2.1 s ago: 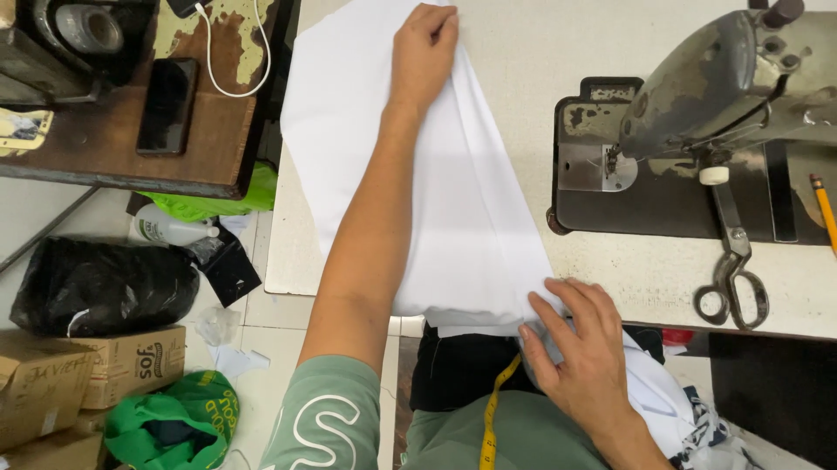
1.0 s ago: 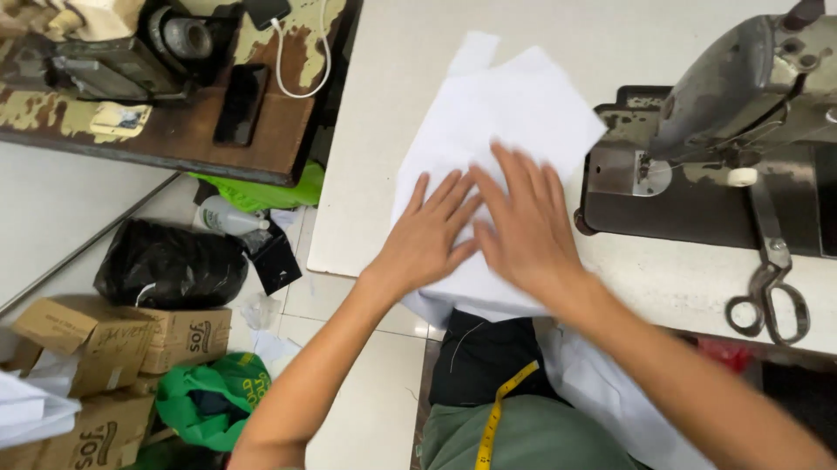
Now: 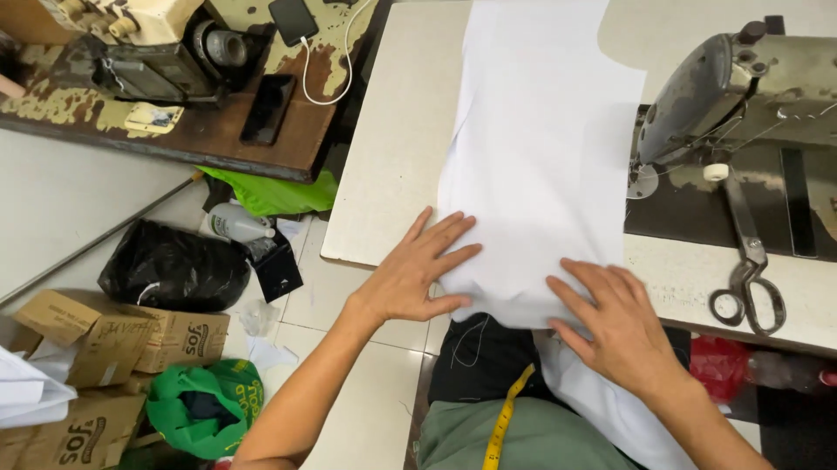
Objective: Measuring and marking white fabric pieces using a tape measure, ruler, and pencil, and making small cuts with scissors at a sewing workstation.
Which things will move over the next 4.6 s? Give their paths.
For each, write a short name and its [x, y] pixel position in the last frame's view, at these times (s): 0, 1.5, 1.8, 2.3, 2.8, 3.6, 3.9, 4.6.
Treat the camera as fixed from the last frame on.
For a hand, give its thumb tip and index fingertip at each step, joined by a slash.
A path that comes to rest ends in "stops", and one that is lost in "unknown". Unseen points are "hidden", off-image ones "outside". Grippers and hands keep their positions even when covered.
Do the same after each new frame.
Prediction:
white fabric panel: [543, 157] [502, 146] [509, 148] [436, 269] [640, 202] [527, 161] [529, 158] [569, 139]
left hand: [471, 302]/[483, 248] [386, 63]/[375, 56] [427, 201]/[408, 190] [337, 287]/[333, 272] [388, 38]/[401, 2] [430, 191]/[424, 197] [412, 198]/[402, 190] [492, 213]/[481, 164]
right hand: [552, 325]/[551, 280] [516, 169]/[531, 126] [493, 180]/[483, 145] [508, 220]/[502, 205] unknown

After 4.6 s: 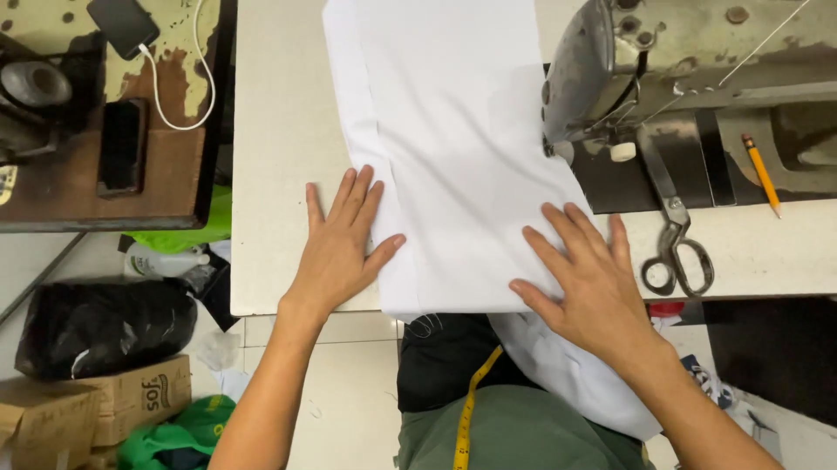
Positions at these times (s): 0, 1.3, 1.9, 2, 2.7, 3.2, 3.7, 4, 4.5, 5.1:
white fabric panel: [458, 150] [437, 152] [473, 139] [480, 143] [487, 182] [504, 197] stops
yellow tape measure: [467, 405] [467, 405] [467, 405] [467, 405] [467, 405] [471, 424] [355, 440] [363, 424] [378, 419] [372, 420]
yellow pencil: [761, 174] [761, 174] [761, 174] [761, 174] [761, 174] [761, 174] [650, 259] [573, 317] [533, 298] [461, 323]
large metal scissors: [674, 213] [674, 213] [674, 213] [654, 196] [670, 175] stops
left hand: [401, 237]/[378, 180] [326, 33]/[304, 6] [469, 84]/[448, 33] [473, 60]/[452, 11] [449, 202]/[435, 150] [492, 387]/[480, 405] [318, 334]/[324, 322] [305, 331]/[309, 315] [381, 314]/[388, 299] [416, 292]/[417, 294]
right hand: [515, 286]/[528, 235] [559, 313]/[560, 286] [569, 266]/[570, 235] [582, 236]/[582, 211] [588, 252]/[599, 211] [762, 192]/[783, 169] [737, 289]/[710, 282] [568, 304]/[548, 296] [529, 287]/[512, 264] [460, 315]/[443, 298]

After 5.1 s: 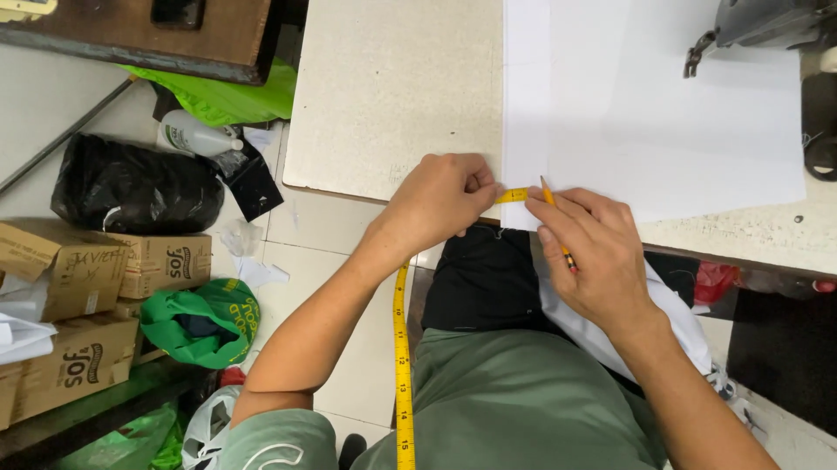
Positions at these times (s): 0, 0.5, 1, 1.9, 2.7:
yellow tape measure: [400, 320] [403, 316] [402, 317] [404, 317] [420, 329]
yellow pencil: [557, 222] [599, 214] [596, 215] [548, 225] hidden
left hand: [491, 191]/[488, 195] [495, 190]/[482, 202] [496, 192]/[480, 206] [482, 197]/[485, 200] [518, 247]/[512, 251]
right hand: [540, 223]/[525, 201] [586, 214]/[571, 181] [590, 214]/[576, 188] [539, 224]/[525, 196] [629, 286]/[610, 263]

